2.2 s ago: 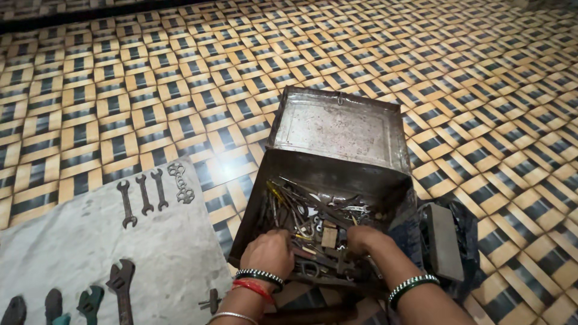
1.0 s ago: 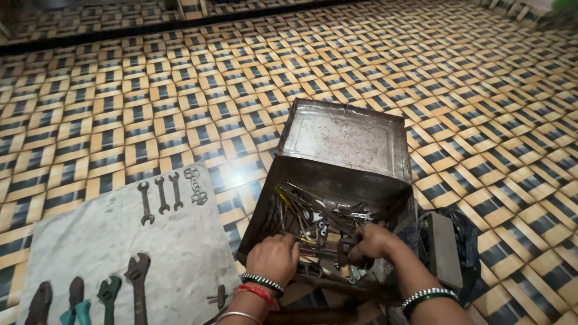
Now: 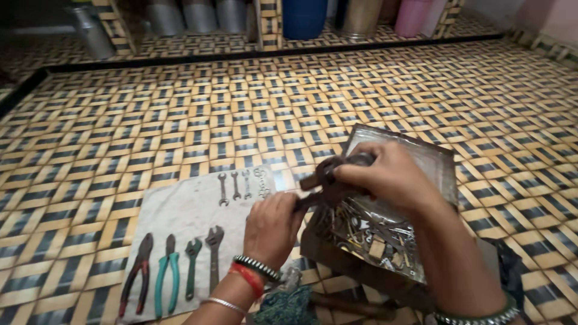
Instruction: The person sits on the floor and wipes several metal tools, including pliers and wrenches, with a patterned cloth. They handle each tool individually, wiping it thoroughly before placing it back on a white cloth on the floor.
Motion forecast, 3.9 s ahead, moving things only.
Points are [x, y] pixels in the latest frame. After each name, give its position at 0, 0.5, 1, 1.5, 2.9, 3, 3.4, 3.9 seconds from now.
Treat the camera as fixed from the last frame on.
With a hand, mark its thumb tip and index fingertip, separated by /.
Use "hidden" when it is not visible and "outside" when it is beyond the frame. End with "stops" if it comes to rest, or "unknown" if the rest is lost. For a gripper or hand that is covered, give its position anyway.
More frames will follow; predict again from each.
rusty pipe wrench with red handle: [325, 188] [249, 234] [223, 230] [228, 251] [281, 236] [270, 241] [293, 228] [272, 244]
blue-green patterned cloth: [284, 307] [284, 307] [275, 322] [236, 198] [339, 172] [298, 162] [330, 174] [297, 231]
left hand: [304, 209]/[295, 203] [237, 265]/[236, 276] [222, 257]/[223, 274] [242, 262]/[235, 268] [260, 263]/[258, 294] [260, 254]/[258, 286] [269, 257]/[264, 287] [259, 260]/[255, 286]
right hand: [339, 175]/[344, 172] [284, 216]/[274, 228] outside/[277, 313] [242, 203]/[230, 182] [338, 154]/[350, 129] [284, 188]/[300, 164] [335, 152]/[333, 159] [267, 197]/[286, 186]

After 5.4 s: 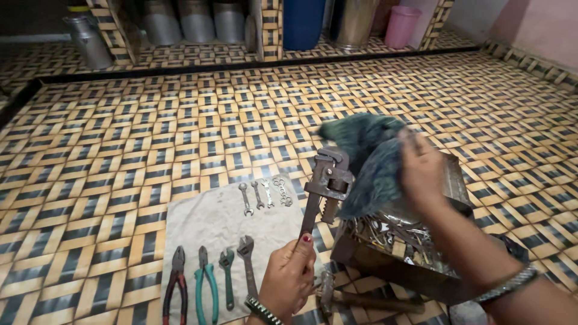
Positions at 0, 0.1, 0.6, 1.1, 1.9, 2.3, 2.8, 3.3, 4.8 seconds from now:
rusty pipe wrench with red handle: [318, 200] [316, 200] [336, 234] [331, 179] [282, 259] [272, 275] [345, 279] [256, 263] [282, 262]
blue-green patterned cloth: [372, 158] [392, 169] [359, 200] [325, 224] [301, 234] [276, 269] [258, 264] [260, 270] [196, 290]
left hand: [305, 236]/[309, 265] [303, 237]/[307, 265] [329, 256]/[323, 285] [312, 250]/[317, 266] [266, 233]/[286, 229] [250, 243]/[271, 230] [235, 256]/[258, 229] [239, 254]/[258, 233] [182, 264]/[203, 225]
right hand: [399, 132]/[391, 138] [410, 129]/[398, 137] [367, 147]/[360, 169] [335, 192]/[322, 199] [304, 281]/[301, 249] [317, 282]/[298, 273] [247, 279]/[242, 233] [254, 238]/[245, 217] [182, 310]/[181, 270]

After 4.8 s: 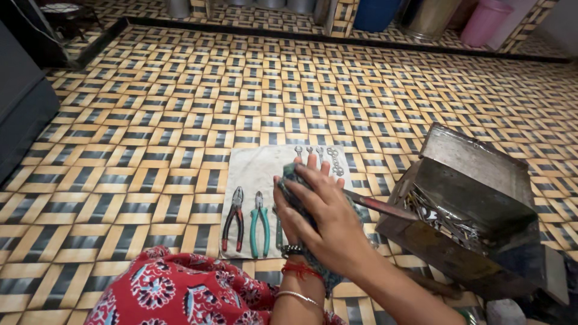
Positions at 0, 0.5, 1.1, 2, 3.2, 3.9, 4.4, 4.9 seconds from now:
rusty pipe wrench with red handle: [363, 200] [360, 198] [384, 206] [314, 181] [322, 197] [327, 202] [390, 217] [371, 202]
blue-green patterned cloth: [303, 199] [296, 202] [320, 223] [461, 208] [353, 185] [333, 166] [360, 165] [344, 174]
left hand: [277, 184]/[299, 157] [271, 185]/[287, 156] [291, 178]/[315, 157] [247, 174]/[266, 148] [303, 179]/[314, 164] [310, 181]/[321, 168] [292, 177]/[317, 154] [278, 182]/[302, 153]
right hand: [291, 210]/[290, 182] [289, 212]/[292, 184] [295, 167]/[297, 154] [479, 157]/[468, 175] [377, 138]/[364, 138] [344, 172]/[342, 154] [302, 176]/[302, 149] [269, 201]/[272, 180]

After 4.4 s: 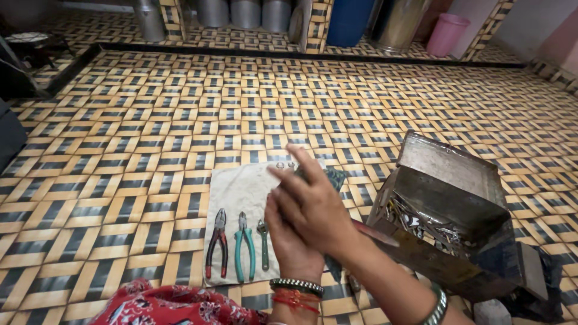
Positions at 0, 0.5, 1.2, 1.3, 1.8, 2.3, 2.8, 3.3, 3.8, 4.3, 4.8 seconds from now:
rusty pipe wrench with red handle: [363, 228] [345, 216] [285, 209] [289, 206] [300, 217] [281, 217] [300, 209] [303, 216] [357, 233] [334, 222] [273, 225]
blue-green patterned cloth: [330, 181] [314, 191] [309, 204] [326, 207] [318, 199] [293, 207] [356, 229] [354, 229] [260, 201] [270, 238] [256, 201]
left hand: [266, 197]/[289, 172] [253, 202]/[275, 172] [247, 198]/[253, 181] [239, 197]/[244, 180] [271, 198]/[275, 180] [261, 200]/[269, 179] [259, 195]/[269, 169] [250, 207]/[272, 191] [248, 210]/[265, 168] [220, 204]/[243, 165] [241, 205]/[264, 184]
right hand: [274, 196]/[273, 169] [241, 224]/[245, 202] [301, 197]/[306, 176] [318, 198]/[323, 177] [320, 178]/[319, 173] [287, 215]/[291, 184] [339, 236]/[332, 206] [365, 238]/[343, 210] [253, 214]/[251, 180] [290, 261]/[259, 248] [286, 189]/[283, 178]

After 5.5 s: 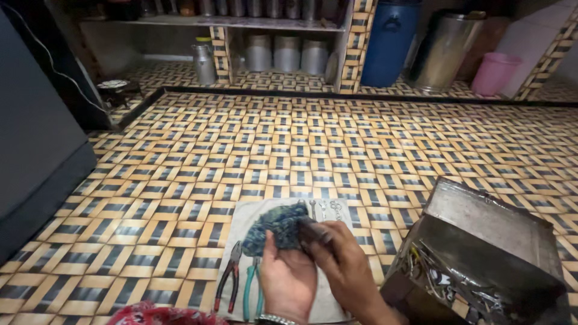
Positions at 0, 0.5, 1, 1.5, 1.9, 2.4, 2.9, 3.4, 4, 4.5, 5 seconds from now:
rusty pipe wrench with red handle: [316, 233] [364, 245] [327, 274] [422, 224] [344, 247] [425, 235] [448, 241] [455, 240] [444, 239] stops
blue-green patterned cloth: [276, 227] [253, 202] [358, 234] [405, 241] [429, 229] [353, 233] [384, 250] [365, 250] [346, 248] [345, 251] [342, 251]
left hand: [267, 233]/[286, 221] [227, 195]/[244, 174] [443, 237]/[432, 207] [402, 246]/[404, 215] [448, 240]/[447, 212] [398, 247]/[406, 221] [389, 248]/[393, 222] [373, 234]/[402, 194] [404, 237]/[435, 201] [404, 239]/[438, 202] [406, 243]/[439, 205]
right hand: [316, 245]/[316, 224] [399, 215]/[378, 201] [434, 229]/[396, 194] [454, 220]/[420, 192] [463, 226]/[438, 211] [483, 232]/[452, 215] [524, 237]/[491, 217] [531, 239]/[500, 218] [504, 236]/[474, 217] [507, 237]/[475, 216] [503, 234]/[470, 214]

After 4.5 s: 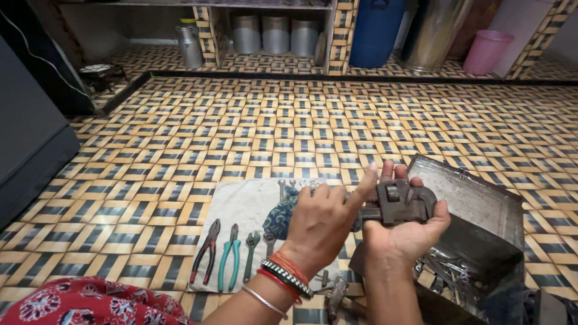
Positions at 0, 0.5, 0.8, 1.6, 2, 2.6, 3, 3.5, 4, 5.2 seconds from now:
rusty pipe wrench with red handle: [388, 206] [386, 206] [377, 211] [385, 215] [375, 212] [269, 203] [265, 230] [262, 205] [240, 210] [237, 203]
blue-green patterned cloth: [284, 217] [281, 217] [290, 270] [283, 267] [315, 260] [294, 225] [355, 233] [316, 214] [276, 245] [240, 213]
left hand: [344, 206]/[370, 167] [346, 210]/[372, 170] [346, 256]/[341, 257] [325, 253]/[321, 250] [330, 235]/[321, 215] [249, 198]/[276, 184] [244, 216]/[275, 205] [266, 198]/[293, 208] [218, 199]/[267, 191] [217, 193]/[257, 175]
right hand: [446, 204]/[418, 184] [441, 201]/[412, 182] [436, 185]/[405, 174] [452, 198]/[422, 180] [445, 214]/[420, 189] [281, 221]/[304, 191] [363, 221]/[361, 202] [318, 207]/[325, 203] [294, 253]/[283, 223] [246, 237]/[240, 218]

